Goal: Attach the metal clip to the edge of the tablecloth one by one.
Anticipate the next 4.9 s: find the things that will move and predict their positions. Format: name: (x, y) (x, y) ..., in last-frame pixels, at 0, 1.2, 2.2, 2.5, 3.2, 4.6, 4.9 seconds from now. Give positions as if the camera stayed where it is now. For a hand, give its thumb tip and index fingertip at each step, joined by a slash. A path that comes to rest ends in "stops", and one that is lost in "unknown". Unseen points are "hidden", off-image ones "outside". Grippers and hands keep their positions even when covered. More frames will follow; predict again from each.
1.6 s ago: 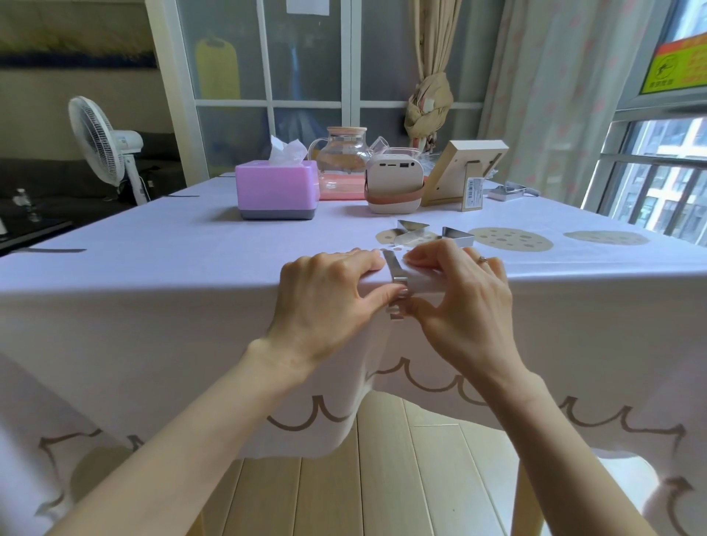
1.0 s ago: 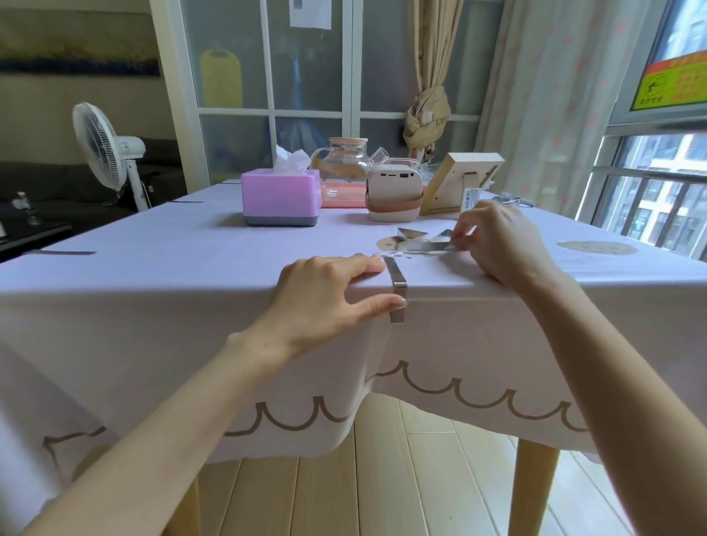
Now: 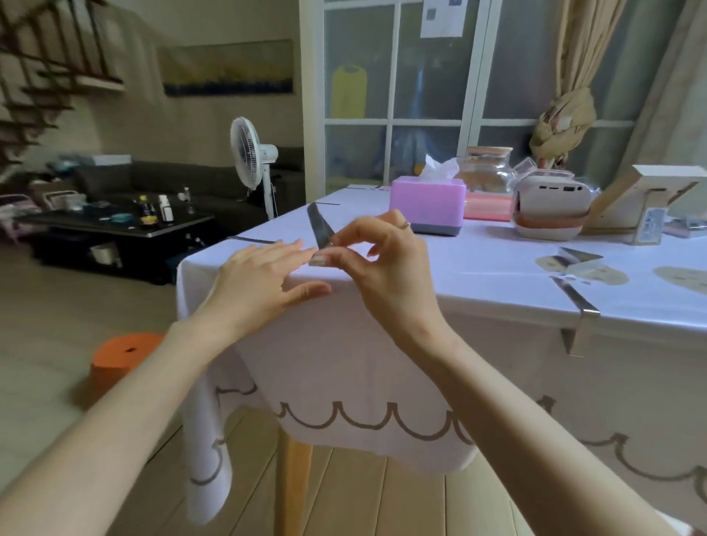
metal tablecloth clip: (321, 229) (228, 280) (221, 276) (225, 285) (243, 288) (262, 272) (264, 268)
left hand: (337, 286)/(319, 250) (244, 276)/(273, 249) (237, 261)/(271, 259) (245, 276)/(274, 261) (258, 290)/(275, 255) (268, 278)/(272, 256) (269, 266)/(271, 256)
right hand: (315, 248)/(327, 255) (235, 295)/(238, 284) (223, 284)/(237, 289) (229, 294)/(244, 301) (240, 314)/(257, 298) (250, 292)/(280, 275) (260, 284)/(279, 277)

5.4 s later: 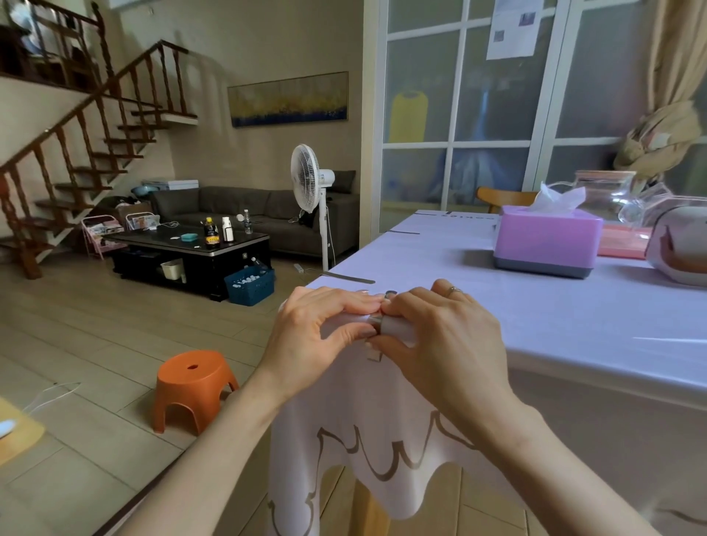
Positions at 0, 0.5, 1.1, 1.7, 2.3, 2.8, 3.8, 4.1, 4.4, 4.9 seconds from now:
left hand: (378, 321)/(382, 302) (380, 318)/(383, 307) (382, 304)/(383, 300) outside/(683, 356) outside outside outside outside outside outside
right hand: (369, 344)/(394, 327) (371, 345)/(400, 325) (392, 339)/(396, 304) outside outside outside unknown

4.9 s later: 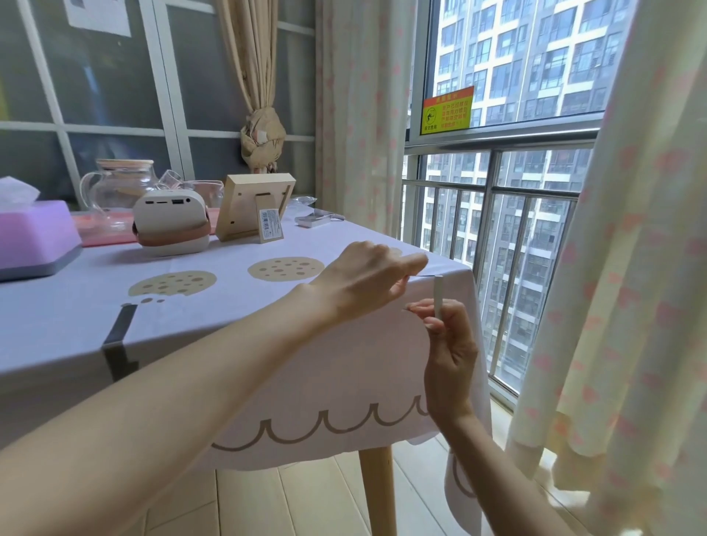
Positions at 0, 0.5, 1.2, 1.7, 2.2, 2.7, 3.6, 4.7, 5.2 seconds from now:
metal tablecloth clip: (436, 290) (418, 300) (412, 297) (410, 293) (407, 284) (408, 280) (398, 284) (397, 276) (397, 276)
left hand: (396, 269)/(398, 273) (407, 277)/(402, 272) (405, 276)/(395, 271) (403, 283)/(392, 280) (422, 287)/(383, 275) (416, 270)/(389, 265) (413, 327)/(378, 291) (396, 305)/(386, 272) (405, 280)/(388, 253)
right hand: (432, 310)/(418, 313) (415, 320)/(408, 324) (406, 319)/(404, 325) (409, 319)/(401, 312) (407, 300)/(410, 272) (403, 295)/(412, 274) (408, 297)/(411, 278) (421, 310)/(412, 292) (466, 300)/(413, 273)

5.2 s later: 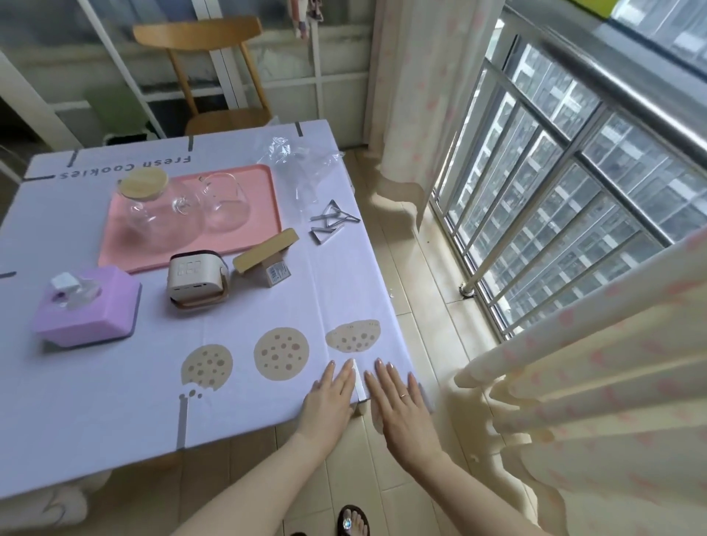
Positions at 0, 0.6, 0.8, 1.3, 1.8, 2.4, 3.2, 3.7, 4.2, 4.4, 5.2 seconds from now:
left hand: (356, 401)/(357, 360) (361, 443)/(349, 393) (359, 449)/(352, 397) (241, 480)/(230, 421) (184, 499)/(193, 436) (162, 450)/(162, 403) outside (199, 434)/(201, 396) (355, 351)/(346, 333) (357, 323)/(350, 306) (354, 234)/(340, 226)
right hand: (399, 415)/(375, 372) (391, 419)/(378, 376) (389, 419)/(379, 376) (358, 439)/(336, 390) (251, 463)/(231, 416) (241, 509)/(227, 449) (128, 496)/(99, 455) (304, 459)/(289, 413) (427, 340)/(407, 315) (417, 299)/(397, 280) (371, 212)/(349, 211)

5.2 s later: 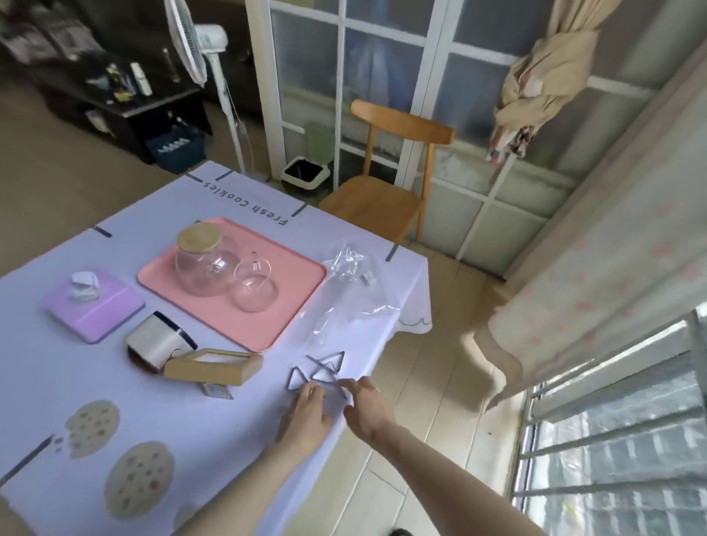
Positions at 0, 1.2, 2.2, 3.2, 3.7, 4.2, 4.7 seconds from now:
metal tablecloth clip: (329, 384) (340, 381) (359, 396) (301, 532) outside outside outside
left hand: (326, 411)/(325, 387) (336, 402)/(331, 403) (361, 427)/(372, 413) outside/(311, 529) outside outside outside
right hand: (355, 406)/(341, 382) (350, 374)/(353, 379) (374, 408)/(376, 406) outside outside outside outside

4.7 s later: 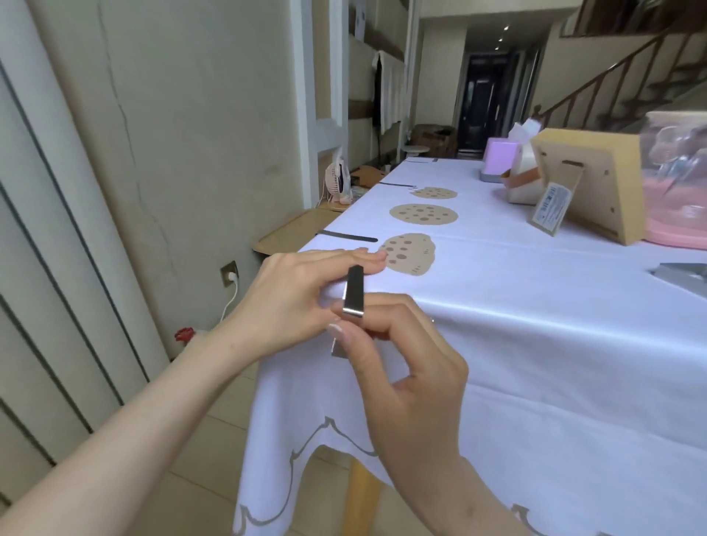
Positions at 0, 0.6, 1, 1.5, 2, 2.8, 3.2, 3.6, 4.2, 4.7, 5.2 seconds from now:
metal tablecloth clip: (352, 303) (353, 319) (341, 311) (347, 316) (352, 313) (356, 314) (358, 311) (362, 301) (374, 283) (377, 283) (376, 292)
left hand: (361, 303)/(384, 258) (356, 293)/(366, 274) (349, 295)/(372, 274) (364, 295)/(379, 274) (364, 296)/(379, 271) (374, 326)/(381, 274) (369, 324)/(379, 273) (371, 313)/(381, 273) (382, 299)/(360, 284) (384, 294)/(360, 281) (369, 279)/(377, 279)
right hand: (346, 315)/(342, 332) (322, 357)/(328, 344) (336, 330)/(329, 346) (331, 342)/(344, 333) (333, 355)/(352, 329) (333, 337)/(365, 322) (326, 358)/(377, 281) (340, 332)/(381, 289) (362, 313)/(395, 293) (365, 311)/(394, 287) (370, 314)/(391, 282)

